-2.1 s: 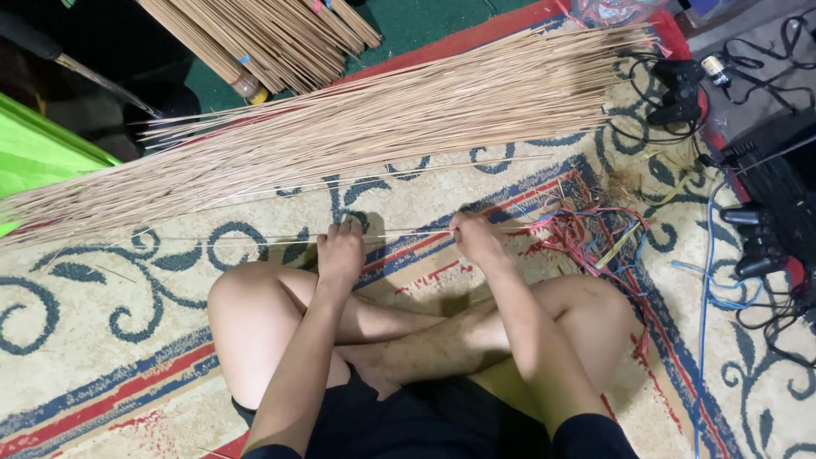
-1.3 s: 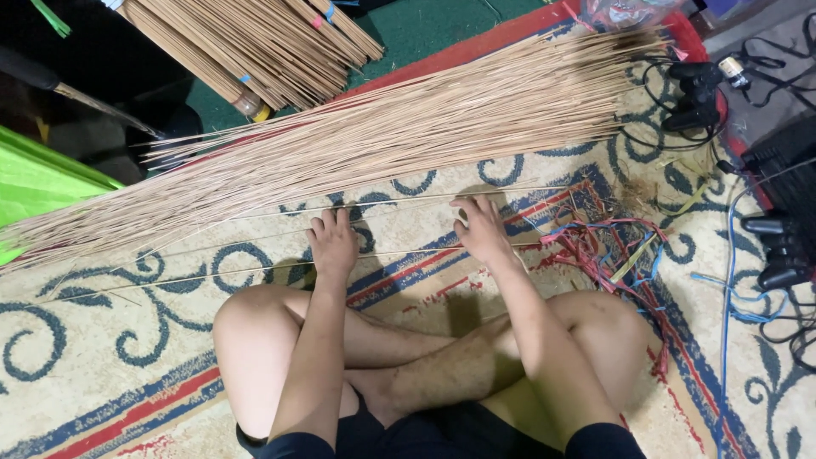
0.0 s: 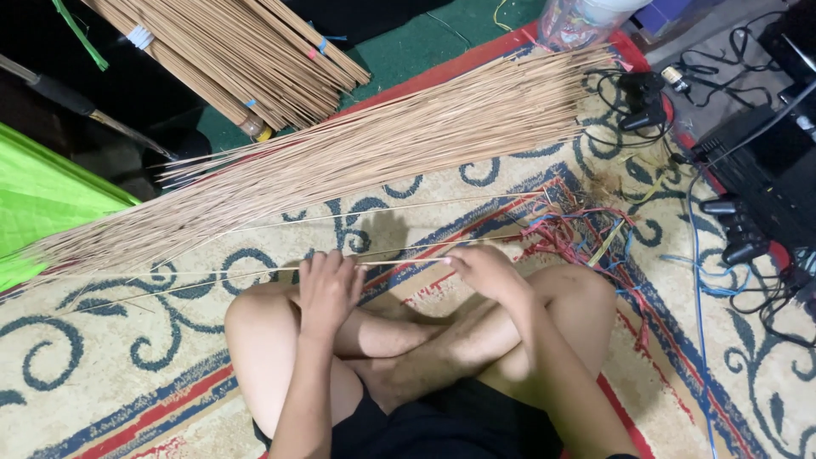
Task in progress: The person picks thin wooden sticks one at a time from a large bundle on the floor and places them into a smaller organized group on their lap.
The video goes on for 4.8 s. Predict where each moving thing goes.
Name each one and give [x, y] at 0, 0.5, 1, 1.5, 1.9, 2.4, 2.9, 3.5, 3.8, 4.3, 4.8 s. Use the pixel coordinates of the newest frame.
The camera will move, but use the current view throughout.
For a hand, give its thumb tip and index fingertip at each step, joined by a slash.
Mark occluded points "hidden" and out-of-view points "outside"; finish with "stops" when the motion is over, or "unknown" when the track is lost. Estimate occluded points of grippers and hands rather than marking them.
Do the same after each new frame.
left hand: [362, 271]/[353, 269] [347, 267]/[332, 275] [341, 268]/[335, 270] [340, 262]/[332, 272] [333, 263]/[326, 263] [356, 266]/[348, 274] [355, 269]/[346, 272] [351, 264]/[340, 268] [346, 264]/[336, 267] [333, 261]/[327, 260] [348, 266]/[342, 268]
right hand: [450, 267]/[446, 272] [458, 260]/[447, 258] [467, 256]/[460, 249] [453, 251]/[450, 248] [449, 243]/[454, 240] [440, 257]/[442, 252] [452, 253]/[453, 252] [443, 257]/[443, 254] [445, 256]/[442, 254] [457, 244]/[454, 240] [437, 258]/[438, 258]

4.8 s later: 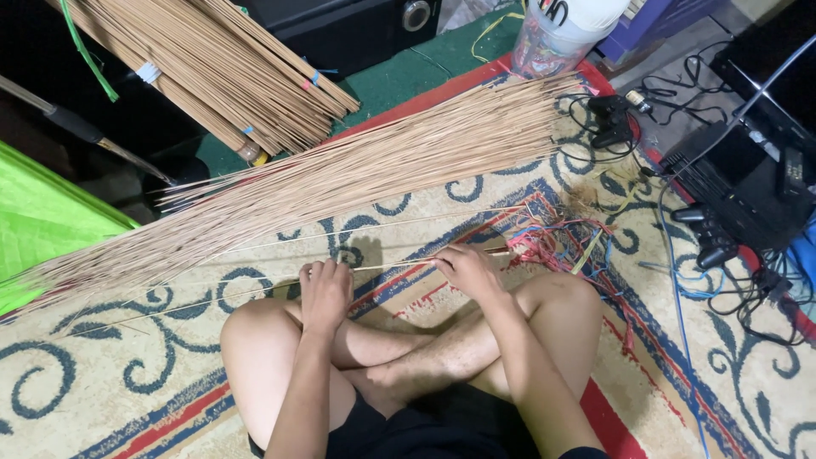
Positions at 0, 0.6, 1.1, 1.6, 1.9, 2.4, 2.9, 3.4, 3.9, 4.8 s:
thin wooden stick: [319, 274] [309, 273] [307, 268] [308, 269] [304, 265] [314, 273] stops
thin wooden stick: [319, 235] [319, 235] [319, 235] [319, 235] [319, 235] [322, 247] [330, 256] [325, 328] [324, 381] [331, 390]
left hand: [349, 275]/[343, 277] [341, 271]/[335, 276] [326, 273]/[323, 275] [331, 279]/[327, 276] [342, 271]/[339, 264] [336, 255]/[335, 245] [347, 261]/[343, 255] [344, 323]/[334, 329] [362, 371]/[350, 375] [379, 380]/[370, 380]
right hand: [434, 263]/[435, 263] [449, 263]/[444, 264] [469, 250]/[467, 250] [463, 261]/[458, 256] [463, 263]/[462, 254] [456, 253]/[454, 227] [464, 241]/[467, 237] [484, 307]/[482, 299] [489, 359]/[489, 357] [491, 370]/[489, 370]

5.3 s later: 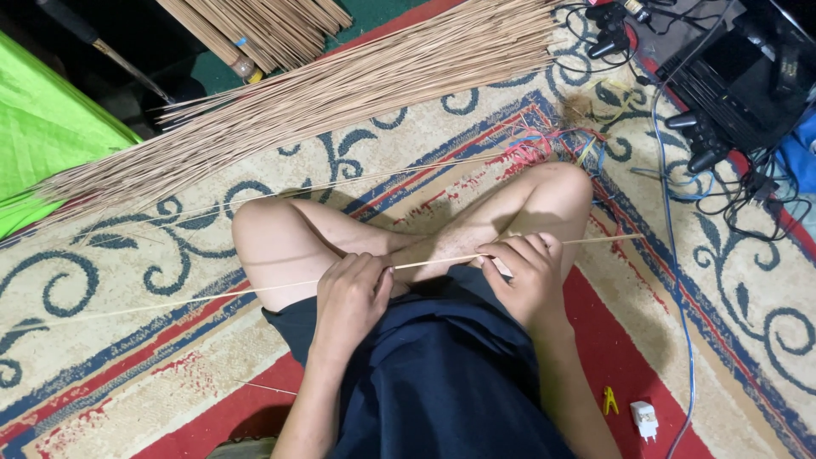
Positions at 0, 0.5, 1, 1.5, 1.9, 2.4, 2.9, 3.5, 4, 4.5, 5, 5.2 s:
thin wooden stick: [344, 277] [362, 275] [359, 276] [361, 277] [368, 267] [379, 281] [378, 284] [374, 270] [378, 270] [333, 269] [323, 259] [315, 246]
left hand: [391, 269]/[388, 273] [404, 268]/[402, 269] [393, 260]/[392, 272] [366, 251]/[374, 265] [316, 244]/[329, 245] [424, 279]/[420, 269] [421, 271]/[418, 276] [383, 261]/[371, 263] [386, 274]/[383, 273] [363, 269]/[354, 269] [353, 254]/[347, 258] [365, 235]/[361, 236]
right hand: [478, 255]/[480, 254] [475, 257]/[475, 257] [475, 258]/[476, 260] [481, 259]/[481, 260] [485, 256]/[485, 258] [473, 266]/[473, 264] [457, 267]/[460, 269] [482, 260]/[481, 259] [465, 261]/[464, 260] [499, 253]/[493, 249] [486, 222]/[485, 221] [471, 215]/[468, 211]

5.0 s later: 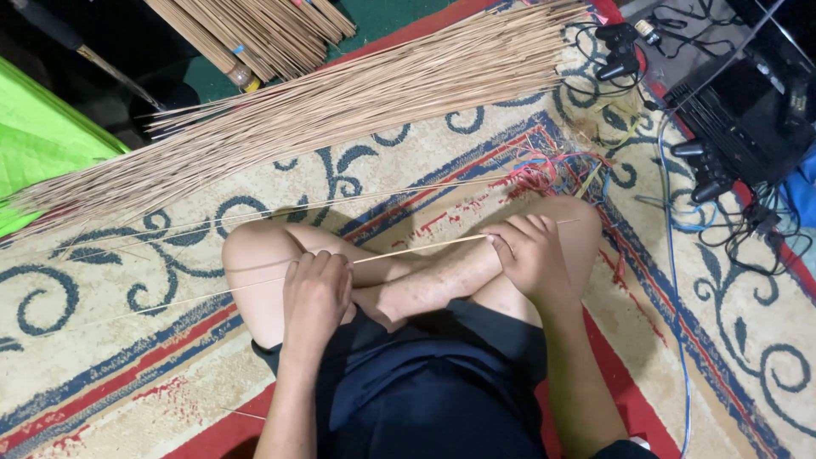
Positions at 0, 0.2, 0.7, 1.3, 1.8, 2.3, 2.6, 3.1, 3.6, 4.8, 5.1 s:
thin wooden stick: [306, 209] [306, 209] [306, 209] [289, 202] [275, 222] [276, 216] [283, 219] [277, 221] [288, 234] stops
thin wooden stick: [306, 205] [306, 205] [306, 205] [289, 199] [275, 221] [276, 214] [283, 218] [277, 219] [288, 231] stops
thin wooden stick: [319, 268] [309, 250] [296, 217] [289, 223] [279, 230] [280, 223] [284, 223] [277, 223] [288, 229] stops
left hand: [350, 266]/[344, 270] [363, 246]/[358, 246] [338, 216]/[333, 219] [341, 233]/[336, 219] [340, 228]/[337, 222] [345, 228]/[341, 233] [344, 224]/[341, 225] [345, 198]/[334, 185] [329, 192]/[320, 180] [321, 196]/[315, 193] [320, 192]/[320, 185]
right hand: [487, 238]/[486, 237] [472, 228]/[469, 224] [468, 206]/[467, 202] [458, 211]/[449, 204] [458, 210]/[455, 202] [507, 152]/[482, 165] [469, 193]/[478, 211] [450, 208]/[459, 204] [451, 202]/[450, 194] [441, 196]/[436, 171] [439, 173]/[438, 134]

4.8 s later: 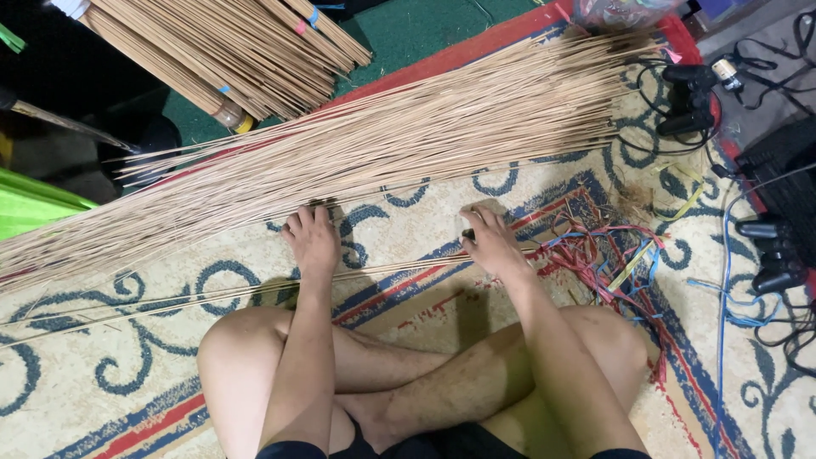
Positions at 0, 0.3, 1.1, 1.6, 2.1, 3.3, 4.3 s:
thin wooden stick: [344, 199] [341, 216] [373, 343] [368, 425] [358, 440] outside outside
left hand: [330, 228]/[323, 226] [328, 232]/[328, 225] [373, 347]/[364, 358] [365, 425]/[366, 422] [349, 436]/[342, 442] outside outside
right hand: [463, 242]/[460, 212] [464, 222]/[468, 182] [465, 329]/[454, 322] [461, 411]/[441, 415] [523, 435]/[518, 431] outside outside

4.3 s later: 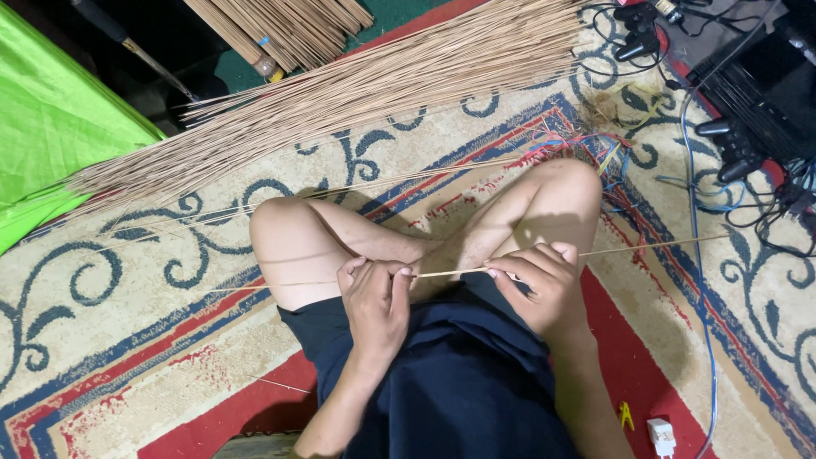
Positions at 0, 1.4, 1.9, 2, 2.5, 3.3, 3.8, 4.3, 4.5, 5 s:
thin wooden stick: [421, 275] [405, 269] [417, 278] [417, 280] [417, 281] [424, 283] [422, 274] [398, 246] [389, 248] [414, 277]
left hand: [406, 267]/[406, 278] [374, 259]/[379, 275] [422, 275]/[419, 275] [430, 276]/[425, 277] [383, 257]/[387, 272] [404, 264]/[403, 278] [384, 228]/[388, 246] [401, 195]/[404, 200] [399, 219]/[399, 219] [407, 278]/[404, 286]
right hand: [490, 267]/[484, 264] [490, 264]/[487, 264] [481, 270]/[477, 271] [477, 272]/[471, 270] [477, 274]/[472, 274] [474, 276]/[471, 276] [482, 266]/[479, 267] [475, 235]/[475, 234] [472, 241]/[468, 240] [444, 277]/[445, 265]

